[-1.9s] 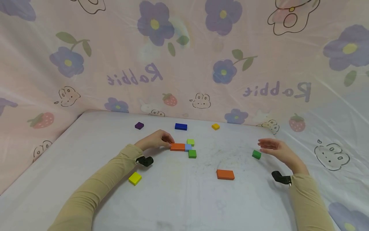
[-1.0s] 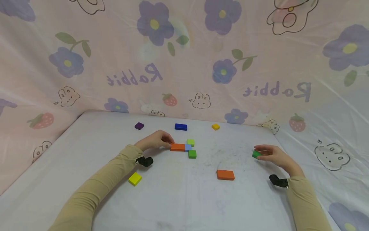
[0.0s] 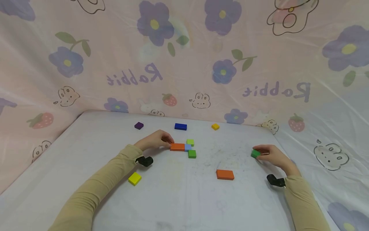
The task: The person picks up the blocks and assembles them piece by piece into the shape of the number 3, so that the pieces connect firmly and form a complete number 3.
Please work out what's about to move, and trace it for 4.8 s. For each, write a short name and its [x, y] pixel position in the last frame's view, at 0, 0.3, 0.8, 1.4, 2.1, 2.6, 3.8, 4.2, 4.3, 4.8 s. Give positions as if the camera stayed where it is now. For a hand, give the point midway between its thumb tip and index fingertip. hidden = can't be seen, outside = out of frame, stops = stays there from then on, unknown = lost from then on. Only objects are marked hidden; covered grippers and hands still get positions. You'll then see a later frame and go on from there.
dark green square block: [255, 154] [253, 151] [242, 147] [225, 148] [204, 159] [197, 164] [195, 164] [193, 164] [192, 163] [192, 162]
right hand: [257, 154] [255, 151] [244, 147] [226, 148] [205, 160] [198, 164] [196, 165] [196, 165] stops

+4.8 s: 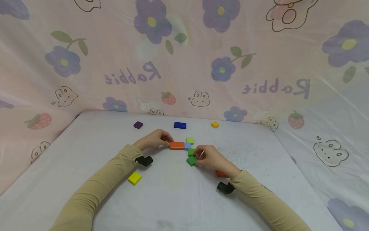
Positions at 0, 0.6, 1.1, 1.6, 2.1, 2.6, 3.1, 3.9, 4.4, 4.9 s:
orange rectangular block: [222, 174] [222, 174] [222, 174] [222, 174] [222, 174] [222, 174] [226, 173] [225, 173] [224, 171] [217, 164]
right hand: [196, 161] [197, 160] [199, 158] [210, 154] [221, 159] [225, 170] [225, 174] [225, 174] [224, 172] [215, 165]

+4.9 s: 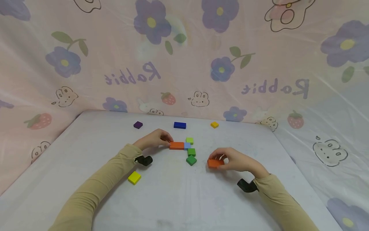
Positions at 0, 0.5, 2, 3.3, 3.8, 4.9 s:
orange rectangular block: [216, 164] [204, 161] [181, 165] stops
right hand: [215, 165] [203, 162] [180, 166] [185, 165] stops

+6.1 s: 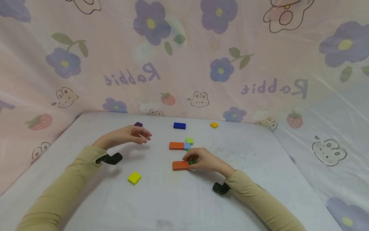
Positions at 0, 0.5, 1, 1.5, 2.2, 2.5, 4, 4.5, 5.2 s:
bright yellow square block: [134, 178] [134, 178] [134, 178] [135, 178] [137, 176] [143, 168] [167, 164] stops
left hand: [149, 139] [140, 159] [136, 173] [135, 179] [137, 177] [143, 170] [169, 164] stops

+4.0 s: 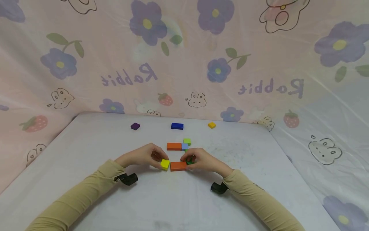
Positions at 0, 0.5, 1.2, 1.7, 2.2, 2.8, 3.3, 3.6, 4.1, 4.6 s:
right hand: [184, 166] [184, 166] [184, 166] [185, 165] [184, 166] [184, 166] [184, 166] [184, 164] [194, 134] [208, 118]

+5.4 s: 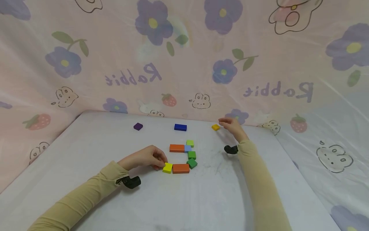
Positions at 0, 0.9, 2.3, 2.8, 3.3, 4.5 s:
golden yellow square block: [216, 127] [216, 127] [215, 128] [213, 126] [205, 124] [190, 130]
right hand: [222, 121] [218, 127] [216, 128] [214, 126] [206, 124] [190, 131]

